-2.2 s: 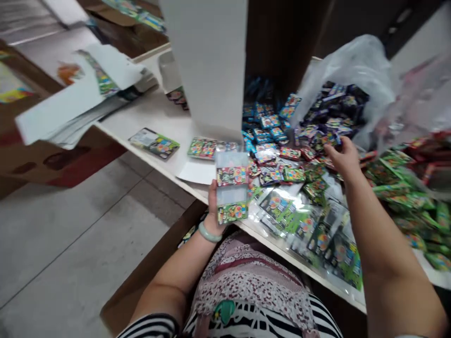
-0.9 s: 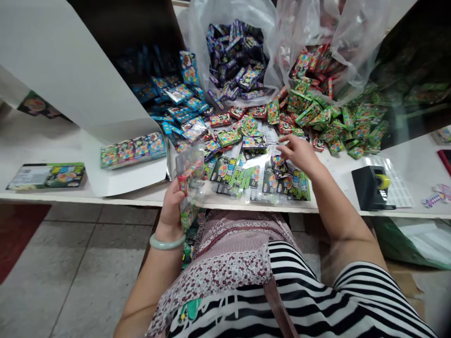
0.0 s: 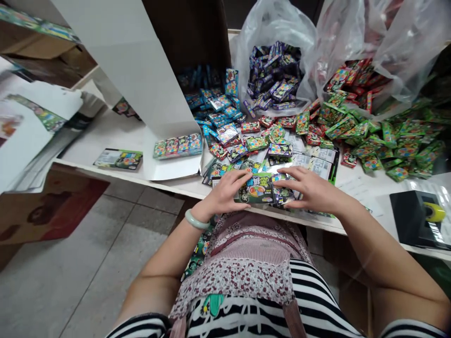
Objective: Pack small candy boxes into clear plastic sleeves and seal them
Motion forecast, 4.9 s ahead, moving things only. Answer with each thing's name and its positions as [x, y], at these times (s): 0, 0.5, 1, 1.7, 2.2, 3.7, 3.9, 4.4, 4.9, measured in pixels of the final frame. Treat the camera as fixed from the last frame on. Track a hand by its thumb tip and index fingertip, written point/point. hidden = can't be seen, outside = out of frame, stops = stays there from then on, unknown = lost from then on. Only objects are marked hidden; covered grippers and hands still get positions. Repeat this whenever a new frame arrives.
clear plastic sleeve with printed card: [252, 189] [255, 190] [237, 181] [200, 171] [229, 182] [255, 185] [260, 185] [269, 204] [280, 210]
blue candy box: hidden hidden hidden [234, 115] [298, 177] [275, 180] [278, 182] hidden hidden
left hand: [250, 208]/[254, 174] [251, 210]/[254, 177] [243, 201]/[236, 166] [208, 192]/[195, 159] [232, 200]/[227, 171] [257, 204]/[254, 172] [263, 204]/[256, 174] [261, 199]/[259, 178] unknown
right hand: [284, 202]/[272, 185] [276, 201]/[267, 179] [273, 160]/[267, 153] [235, 116]/[239, 118] [299, 165]/[300, 161] [276, 199]/[274, 178] [277, 195]/[277, 181] [280, 189]/[279, 184] [282, 187]/[289, 188]

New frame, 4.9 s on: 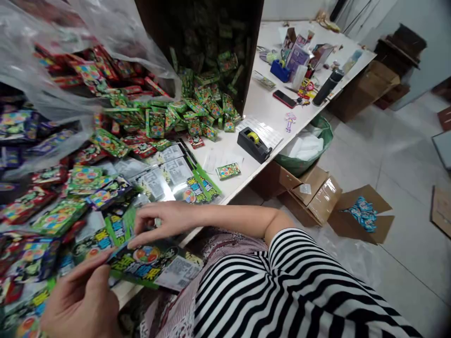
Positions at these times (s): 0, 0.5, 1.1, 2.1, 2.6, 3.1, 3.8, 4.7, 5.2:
clear plastic sleeve with printed card: [151, 263] [125, 295] [142, 275] [133, 287] [130, 291] [115, 299] outside outside outside
right hand: [126, 244]/[135, 237] [118, 256]/[133, 246] [171, 202]/[160, 197] [117, 250]/[130, 242] [103, 264]/[120, 250] [104, 275]/[126, 257] [125, 261]/[147, 245] [154, 199]/[140, 182] [151, 177]/[153, 172]

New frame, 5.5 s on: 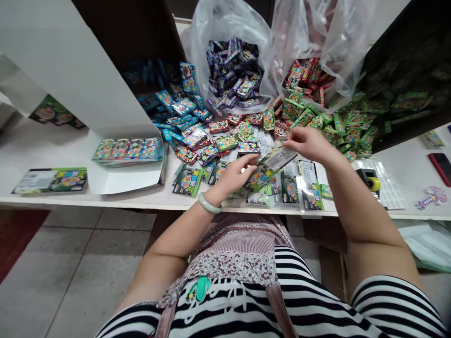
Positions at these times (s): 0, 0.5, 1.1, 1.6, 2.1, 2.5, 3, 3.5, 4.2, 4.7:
clear plastic sleeve with printed card: [268, 168] [256, 165] [244, 169] [232, 175] [235, 196] [243, 213] [247, 217] [239, 223] [240, 224] [244, 216]
left hand: [257, 167]/[259, 157] [240, 173]/[242, 158] [234, 173]/[240, 161] [223, 173]/[231, 168] [227, 181]/[223, 164] [235, 196]/[232, 179] [234, 185]/[231, 179] [234, 188]/[231, 190] [230, 197]/[231, 199] [232, 189]/[232, 189]
right hand: [283, 144]/[294, 145] [266, 162]/[260, 161] [247, 166]/[244, 167] [241, 179]/[245, 176] [245, 197]/[249, 188] [253, 191]/[252, 177] [256, 186]/[256, 179] [245, 190]/[250, 191] [251, 198]/[249, 198] [263, 190]/[258, 179]

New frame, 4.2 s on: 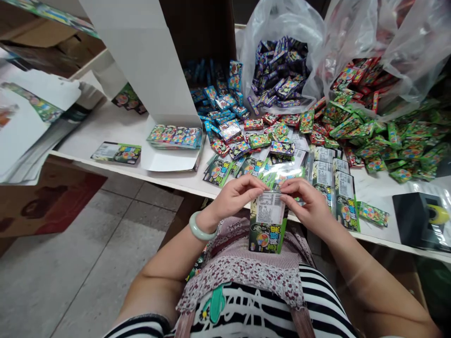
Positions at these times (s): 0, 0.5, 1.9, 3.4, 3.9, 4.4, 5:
clear plastic sleeve with printed card: [268, 222] [275, 214] [272, 215] [253, 176] [263, 175] [265, 172] [256, 175]
green candy box: [307, 121] [307, 121] [307, 121] [307, 121] [307, 121] [308, 115] [280, 162]
left hand: [262, 192]/[261, 194] [263, 185]/[263, 185] [270, 184]/[269, 185] [234, 166]/[228, 161] [240, 176]/[231, 166] [255, 181]/[257, 173] [278, 176]/[271, 168]
right hand: [282, 197]/[281, 197] [296, 191]/[291, 180] [272, 182]/[278, 185] [291, 172]/[298, 157] [308, 173]/[311, 162] [302, 124]/[307, 120] [283, 166]/[284, 156]

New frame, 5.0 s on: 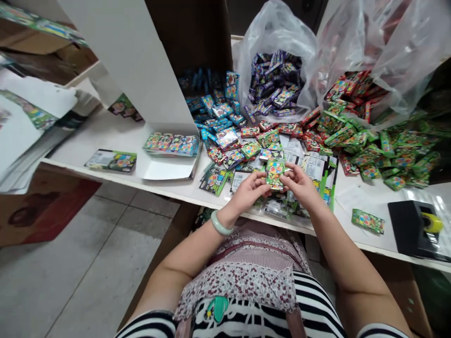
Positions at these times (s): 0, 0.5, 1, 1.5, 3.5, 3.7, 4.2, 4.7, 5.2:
clear plastic sleeve with printed card: [252, 186] [264, 185] [255, 187] [253, 194] [256, 205] [252, 204] [241, 190] [239, 187] [239, 185]
green candy box: [276, 174] [297, 173] [292, 190] [285, 198] hidden hidden hidden hidden hidden
red candy box: hidden hidden hidden hidden hidden hidden [312, 143] [305, 143] [305, 160]
left hand: [274, 187]/[268, 177] [268, 203]/[266, 170] [251, 203]/[255, 170] [250, 213]/[255, 177] [252, 229]/[251, 190] [253, 228]/[251, 190] [239, 202]/[237, 174] stops
right hand: [279, 177]/[280, 166] [294, 188]/[296, 160] [295, 202]/[285, 179] [290, 207]/[275, 187] [266, 207]/[268, 192] [264, 207]/[264, 196] [319, 142]/[314, 138] [305, 131]/[306, 131] [316, 155]/[315, 148]

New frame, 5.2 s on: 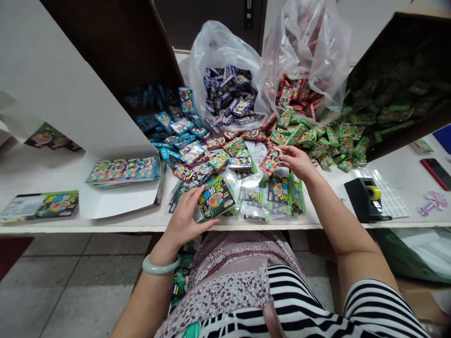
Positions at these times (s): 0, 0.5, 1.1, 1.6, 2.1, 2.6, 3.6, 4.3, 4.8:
clear plastic sleeve with printed card: [211, 200] [214, 202] [220, 202] [232, 209] [222, 206] [217, 204] [221, 205] [217, 205] [187, 202]
red candy box: [271, 161] [281, 167] [273, 181] [255, 202] hidden hidden hidden hidden hidden
purple candy box: [240, 163] [240, 163] [240, 163] [240, 163] [240, 163] [239, 164] [253, 195] [236, 193] hidden
left hand: [216, 217]/[205, 186] [218, 219]/[208, 188] [223, 219]/[216, 187] [230, 231]/[228, 193] [228, 226]/[219, 190] [222, 223]/[212, 189] [224, 227]/[216, 190] [226, 225]/[214, 190] [201, 224]/[177, 186]
right hand: [278, 157]/[277, 150] [284, 174]/[291, 170] [271, 192]/[268, 170] [258, 217]/[243, 195] [252, 173]/[249, 165] [242, 170]/[246, 159] [260, 206]/[246, 184] [243, 200]/[231, 187] [194, 143]/[192, 141]

